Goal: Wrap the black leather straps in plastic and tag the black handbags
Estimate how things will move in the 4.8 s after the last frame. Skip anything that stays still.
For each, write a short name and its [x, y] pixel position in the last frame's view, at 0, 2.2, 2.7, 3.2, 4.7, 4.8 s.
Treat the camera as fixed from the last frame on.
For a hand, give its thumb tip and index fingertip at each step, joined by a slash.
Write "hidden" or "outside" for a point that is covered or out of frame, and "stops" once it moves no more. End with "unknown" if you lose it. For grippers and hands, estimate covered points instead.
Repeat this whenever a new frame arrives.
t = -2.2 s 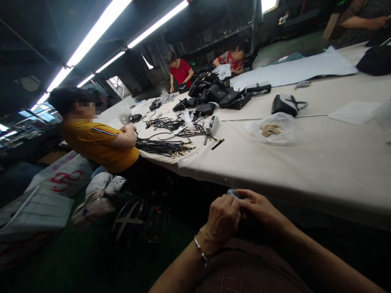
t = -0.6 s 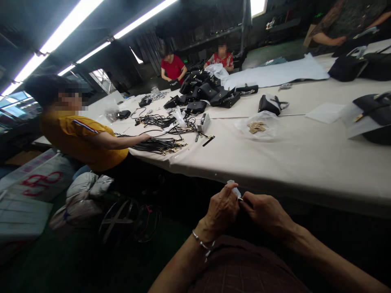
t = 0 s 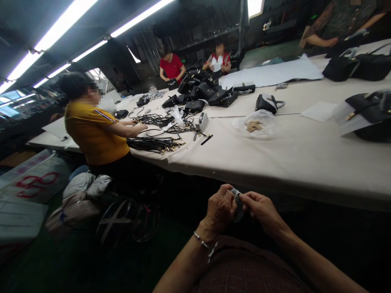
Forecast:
black leather strap with clear plastic sleeve: [237, 199] hidden [190, 173] [191, 159] [200, 136] [203, 144]
left hand: [232, 198]/[235, 199] [187, 188]/[189, 186] [185, 169]/[187, 168] [184, 164]/[185, 166] [205, 175]/[214, 168] [207, 174]/[217, 179]

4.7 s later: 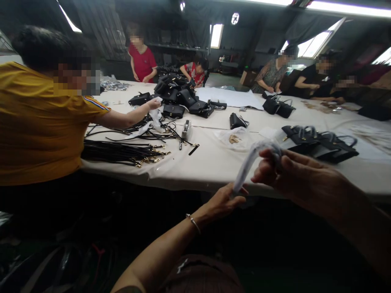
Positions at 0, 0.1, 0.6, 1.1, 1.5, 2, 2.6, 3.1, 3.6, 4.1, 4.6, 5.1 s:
black leather strap with clear plastic sleeve: [251, 157] [259, 166] [235, 198] [239, 168] [229, 191] [233, 174] [232, 187] [230, 158] [229, 136] [218, 119] [214, 144] [215, 157]
left hand: [249, 199]/[249, 189] [251, 198]/[254, 200] [222, 195]/[218, 194] [232, 187]/[236, 192] [222, 193]/[220, 189] [223, 183]/[226, 182] [218, 204]/[216, 194] unknown
right hand: [281, 156]/[266, 154] [288, 143]/[278, 138] [243, 204]/[245, 207] [252, 156]/[245, 152] [236, 196]/[241, 198] [238, 165]/[227, 163] unknown

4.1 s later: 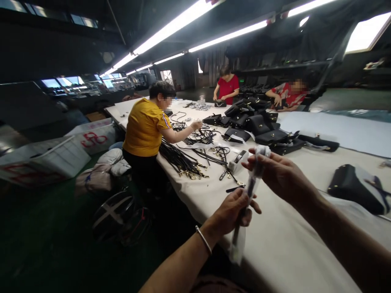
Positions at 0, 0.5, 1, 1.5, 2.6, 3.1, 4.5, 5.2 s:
black leather strap with clear plastic sleeve: [256, 173] [249, 200] [246, 219] [235, 217] [215, 190] [217, 193] hidden [220, 191]
small white paper strip: hidden hidden hidden hidden hidden hidden [211, 151] [246, 198]
left hand: [249, 195]/[255, 197] [244, 219]/[241, 212] [242, 216]/[242, 218] [227, 205]/[233, 215] [217, 203]/[218, 200] [217, 200]/[217, 202] unknown
right hand: [256, 155]/[251, 152] [243, 217]/[248, 215] [247, 213]/[250, 233] [237, 201]/[235, 216] [217, 182]/[219, 178] [218, 181]/[220, 175] [211, 152]/[213, 153] [247, 205]/[249, 207]

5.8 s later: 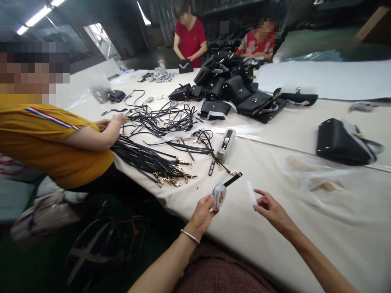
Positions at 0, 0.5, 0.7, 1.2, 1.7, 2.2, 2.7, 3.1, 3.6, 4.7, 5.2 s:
black leather strap with clear plastic sleeve: [219, 195] [229, 191] [232, 194] [241, 200] [245, 207] [225, 195] [230, 198] [234, 201] [233, 200] [228, 208] [234, 209]
small white paper strip: [252, 194] [247, 197] [243, 198] [244, 205] [248, 220] [241, 204] [239, 210] [239, 209] [225, 199] [230, 210] [233, 208]
left hand: [216, 196]/[215, 199] [219, 193]/[219, 194] [223, 195]/[224, 196] [241, 203]/[236, 205] [244, 215]/[244, 205] [222, 195]/[219, 196] unknown
right hand: [255, 203]/[253, 194] [264, 208]/[252, 198] [263, 206]/[251, 198] [255, 209]/[251, 212] [243, 204]/[243, 205] [259, 215]/[256, 216] [256, 222]/[250, 220] [251, 218]/[247, 220] [244, 212]/[241, 218] [242, 215]/[237, 219] [233, 212]/[238, 211]

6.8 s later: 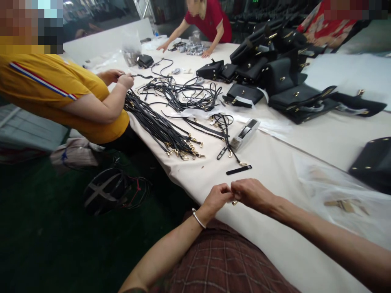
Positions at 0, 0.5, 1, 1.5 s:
black leather strap with clear plastic sleeve: [233, 196] [234, 195] [216, 155] [211, 143]
small white paper strip: hidden [231, 193] [212, 155] [208, 142]
left hand: [237, 197]/[233, 197] [233, 187]/[233, 190] [212, 153]/[211, 156] [207, 142]/[207, 145]
right hand: [237, 195]/[236, 198] [240, 192]/[230, 186] [239, 138]/[240, 143] [236, 142]/[239, 148]

